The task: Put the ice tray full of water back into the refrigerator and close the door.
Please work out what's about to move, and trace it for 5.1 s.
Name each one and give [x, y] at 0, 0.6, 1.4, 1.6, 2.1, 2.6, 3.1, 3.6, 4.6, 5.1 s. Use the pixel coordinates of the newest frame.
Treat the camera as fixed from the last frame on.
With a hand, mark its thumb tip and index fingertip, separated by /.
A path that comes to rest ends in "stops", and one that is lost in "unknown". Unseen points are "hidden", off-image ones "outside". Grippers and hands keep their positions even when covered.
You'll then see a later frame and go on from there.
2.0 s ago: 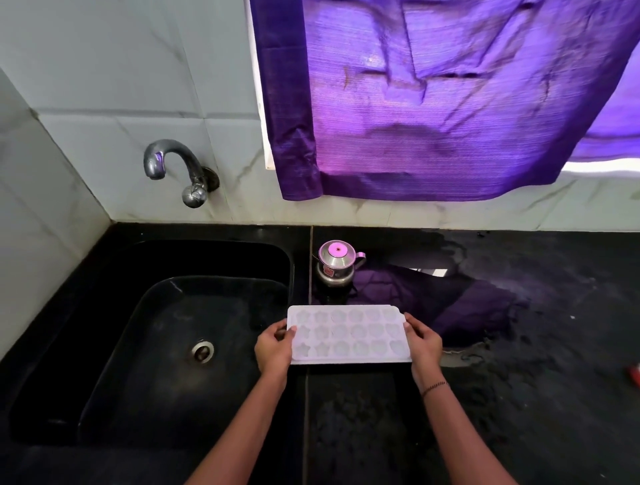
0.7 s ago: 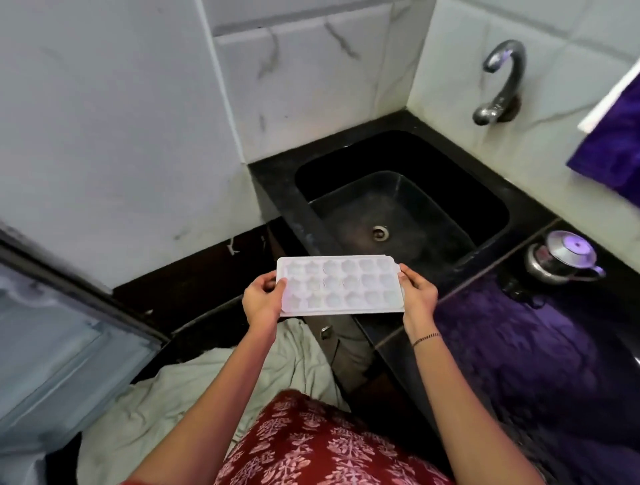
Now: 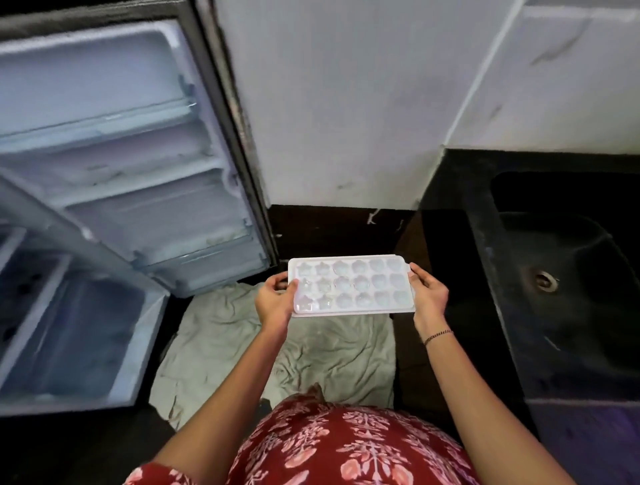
white ice cube tray: [351, 285] [234, 289] [130, 278] [101, 281] [4, 281] outside outside outside outside outside
left hand: [294, 280]/[288, 276] [175, 321]/[168, 322] [80, 327]/[76, 334] [52, 333]/[46, 340] outside outside outside outside outside outside
right hand: [408, 273]/[410, 267] [272, 249]/[273, 243] [149, 228]/[144, 224] [121, 232]/[114, 226] [26, 229]/[25, 228] outside outside outside outside outside

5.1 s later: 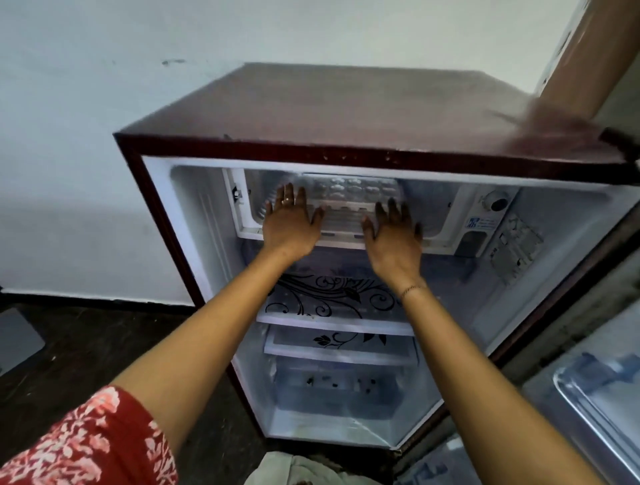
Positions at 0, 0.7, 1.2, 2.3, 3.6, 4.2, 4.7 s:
maroon refrigerator door: [580, 420] [580, 420] [580, 420] hidden hidden hidden outside
left hand: [320, 204]/[299, 182] [286, 438]/[271, 407] outside unknown
right hand: [365, 216]/[380, 199] [374, 448]/[379, 419] unknown

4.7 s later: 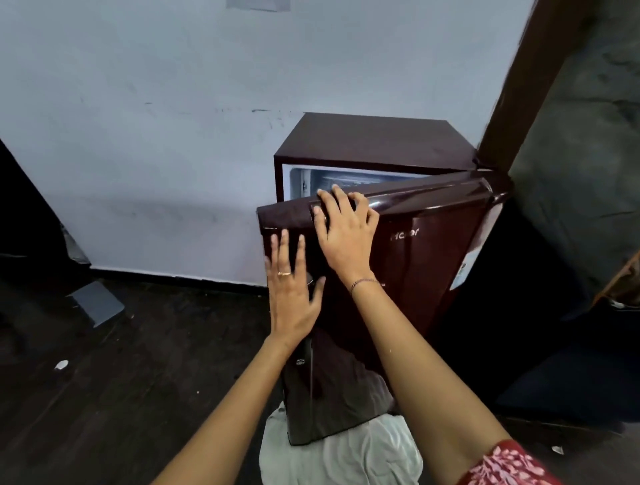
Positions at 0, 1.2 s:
maroon refrigerator door: [380, 290] [396, 288]
left hand: [323, 274]/[299, 235] [292, 212]/[294, 233]
right hand: [321, 209]/[324, 196] [276, 265]/[278, 258]

